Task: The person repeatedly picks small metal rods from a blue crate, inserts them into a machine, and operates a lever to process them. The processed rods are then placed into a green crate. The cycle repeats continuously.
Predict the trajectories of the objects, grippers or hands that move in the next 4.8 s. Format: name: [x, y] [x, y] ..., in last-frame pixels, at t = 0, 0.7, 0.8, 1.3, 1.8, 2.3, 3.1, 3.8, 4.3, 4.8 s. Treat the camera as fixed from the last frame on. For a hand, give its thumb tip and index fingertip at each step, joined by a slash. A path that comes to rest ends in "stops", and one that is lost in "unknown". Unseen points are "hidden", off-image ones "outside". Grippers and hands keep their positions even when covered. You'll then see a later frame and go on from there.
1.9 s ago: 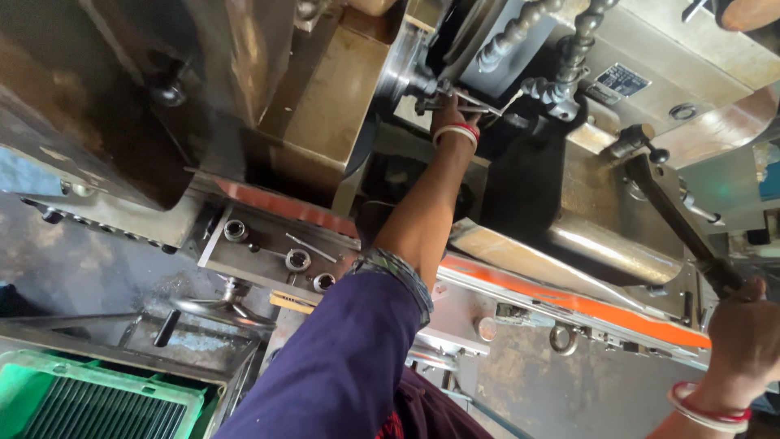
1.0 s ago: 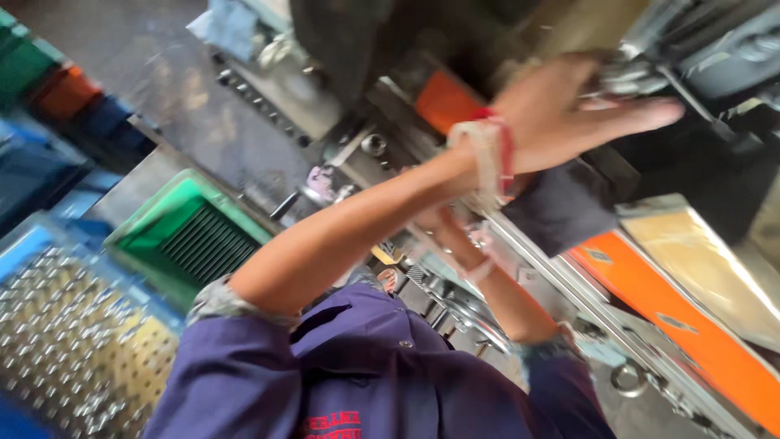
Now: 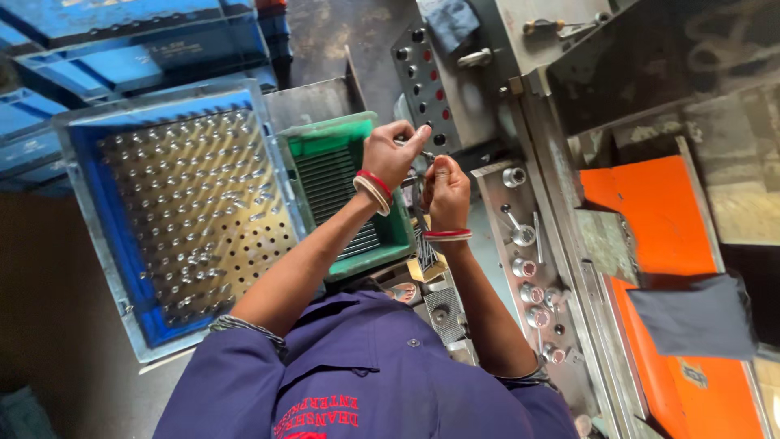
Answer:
small steel rod 1: [417, 171] [334, 206] [337, 221] hidden hidden hidden hidden hidden hidden hidden
small steel rod 3: hidden hidden hidden hidden hidden [283, 216] [368, 237] [374, 248] [369, 263] [342, 253]
metal drive dog clamp 1: [403, 139] [272, 151] [249, 182] [253, 196] [256, 209] [258, 194] [350, 207] [350, 224] [355, 238] [342, 219]
small steel hex key: [429, 157] [351, 199] [348, 210] [340, 207] [335, 211] [297, 212] [352, 232] [413, 255] hidden hidden
left hand: [427, 131]/[414, 148] [283, 142]/[281, 157] [265, 181]/[256, 186] [264, 204]/[257, 214] [269, 206]/[257, 212] [270, 196]/[262, 207] [352, 189]/[362, 199] [377, 223]/[375, 234] [383, 235]/[373, 255] [347, 192]/[347, 203]
right hand: [441, 162]/[430, 180] [352, 207]/[353, 205] [352, 212]/[350, 211] [339, 214]/[337, 208] [333, 224]/[335, 217] [298, 235]/[301, 221] [373, 260]/[388, 267] [378, 282]/[380, 273] [375, 285]/[381, 309] [444, 321]/[435, 345]

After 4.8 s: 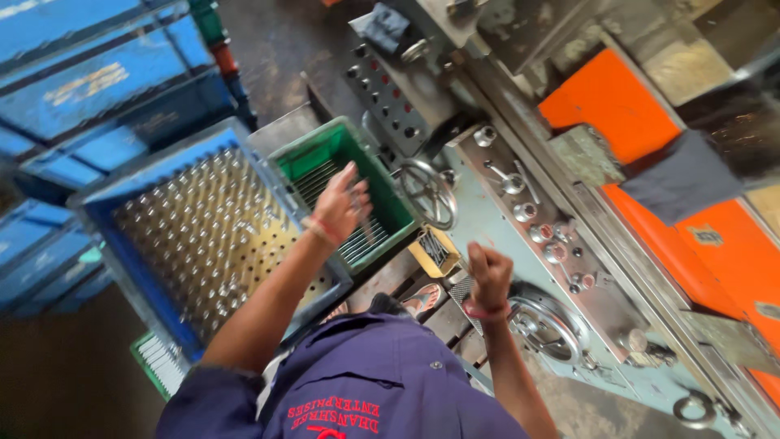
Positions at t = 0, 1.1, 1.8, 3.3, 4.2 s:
small steel rod 3: [364, 223] [768, 88] hidden [753, 158] [750, 156]
metal drive dog clamp 1: [355, 193] outside hidden hidden hidden
left hand: [351, 167]/[354, 177] outside [772, 138]/[767, 140] outside outside

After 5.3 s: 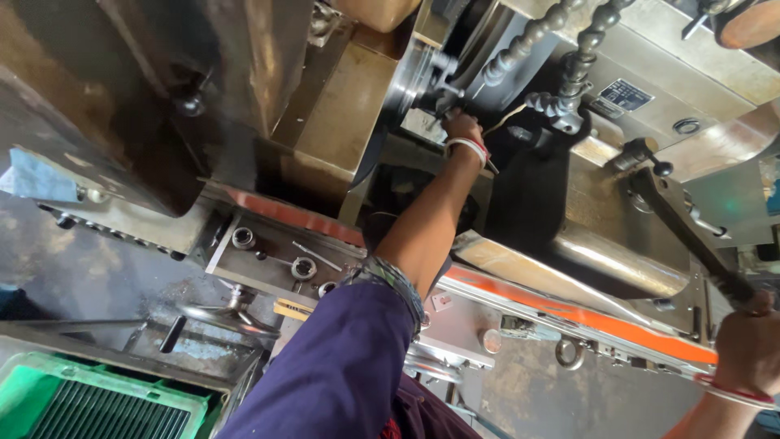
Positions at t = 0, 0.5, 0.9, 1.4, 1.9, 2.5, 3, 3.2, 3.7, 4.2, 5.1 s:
small steel rod 2: [470, 127] [459, 132] [455, 121] [458, 128] hidden hidden hidden [46, 433] outside hidden hidden
small steel rod 3: [484, 159] [462, 131] [480, 117] [479, 116] hidden hidden hidden hidden hidden hidden hidden
metal drive dog clamp 2: [447, 115] [430, 117] [427, 118] [429, 119] [451, 138] [53, 328] outside [34, 423] outside outside outside
small steel hex key: hidden hidden hidden hidden hidden [145, 328] [37, 409] [55, 421] outside outside hidden
left hand: [457, 88]/[472, 99] [451, 96]/[454, 105] [453, 93]/[453, 91] [452, 98]/[459, 94] [479, 162]/[472, 137] [65, 300]/[86, 321] outside/[25, 386] [38, 403]/[54, 419] outside outside outside

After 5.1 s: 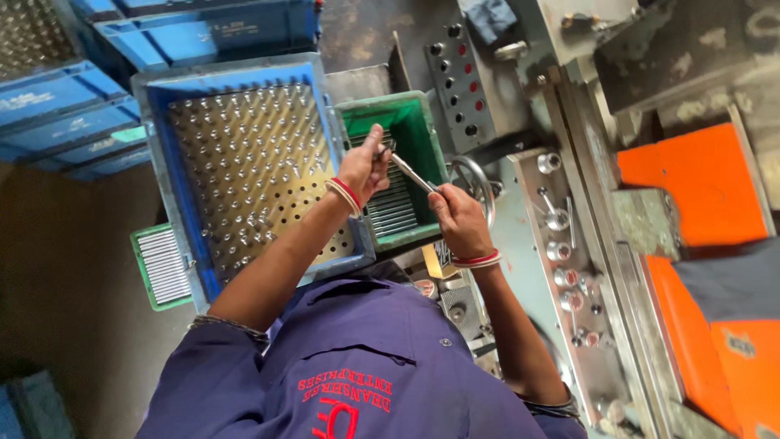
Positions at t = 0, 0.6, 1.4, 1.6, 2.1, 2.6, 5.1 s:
small steel rod 4: [412, 174] [450, 198] [452, 219] [447, 223] [425, 226] [353, 213] hidden
metal drive dog clamp 2: [385, 148] [432, 164] [433, 201] [433, 202] [448, 173] [355, 179] hidden
left hand: [385, 132]/[387, 157] [452, 165]/[446, 163] [459, 196]/[446, 214] [461, 200]/[449, 218] [451, 153]/[444, 167] [365, 162]/[367, 162] outside
right hand: [430, 195]/[434, 200] [447, 228]/[454, 229] [462, 241]/[466, 229] [455, 243]/[459, 244] [489, 245]/[491, 269] [465, 388]/[459, 406] outside

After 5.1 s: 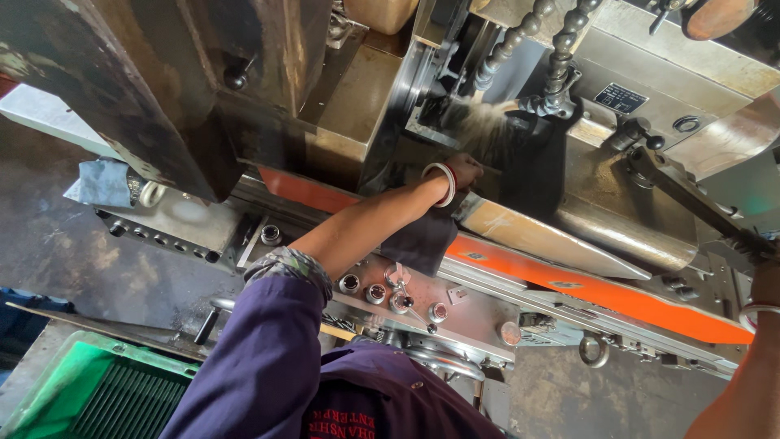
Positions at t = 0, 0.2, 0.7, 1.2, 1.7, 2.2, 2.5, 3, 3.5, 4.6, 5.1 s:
small steel rod 3: hidden hidden [480, 108] [492, 110] [491, 111] [488, 110] [486, 112] [475, 140] [466, 115] hidden hidden
small steel rod 4: hidden hidden hidden [486, 156] [481, 156] [481, 154] [483, 153] [485, 155] [486, 110] hidden hidden
metal drive dog clamp 1: hidden hidden [446, 88] [461, 99] [462, 98] [457, 97] [459, 88] [450, 115] [437, 114] [296, 160] [97, 308]
left hand: [490, 168]/[487, 166] [489, 169]/[487, 169] [500, 106]/[498, 118] [487, 80]/[488, 89] [487, 85]/[486, 103] [467, 82]/[486, 94] [469, 84]/[472, 97] [465, 95]/[470, 108] [456, 89]/[457, 88] [338, 173]/[313, 155] [106, 285]/[123, 301]
right hand: [759, 228]/[764, 242] [760, 230]/[768, 239] [752, 233]/[752, 239] outside outside outside/[777, 269] [768, 271]/[760, 294] unknown

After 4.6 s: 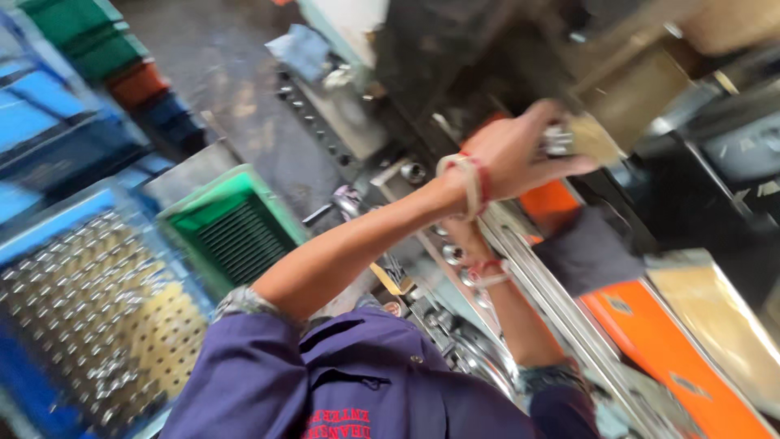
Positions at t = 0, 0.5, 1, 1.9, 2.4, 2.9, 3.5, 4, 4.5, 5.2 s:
small steel rod 3: hidden hidden [265, 182] [247, 265] hidden hidden hidden hidden hidden hidden
small steel rod 5: hidden hidden hidden hidden hidden hidden [173, 295] [246, 280] [251, 299] [230, 316]
metal drive dog clamp 1: [555, 139] [279, 160] [240, 173] [93, 286] hidden hidden [135, 289] [238, 254] [222, 275] [206, 295]
small steel hex key: hidden [334, 180] [266, 184] [253, 247] [246, 257] [254, 264] [192, 288] [223, 303] [258, 318] hidden
left hand: [581, 171]/[551, 138] [298, 146]/[298, 165] [255, 158]/[259, 177] [103, 273]/[112, 282] [154, 291]/[154, 294] [119, 310]/[126, 308] [137, 283]/[150, 295] [231, 238]/[245, 245] [241, 266]/[241, 275] [229, 284]/[237, 304]
right hand: [422, 211]/[438, 182] [338, 183]/[337, 191] [272, 182]/[276, 202] [256, 249]/[255, 248] [253, 261]/[247, 258] [263, 270]/[260, 267] [195, 307]/[198, 301] [247, 307]/[260, 303] [257, 321]/[263, 315] [253, 331]/[276, 358]

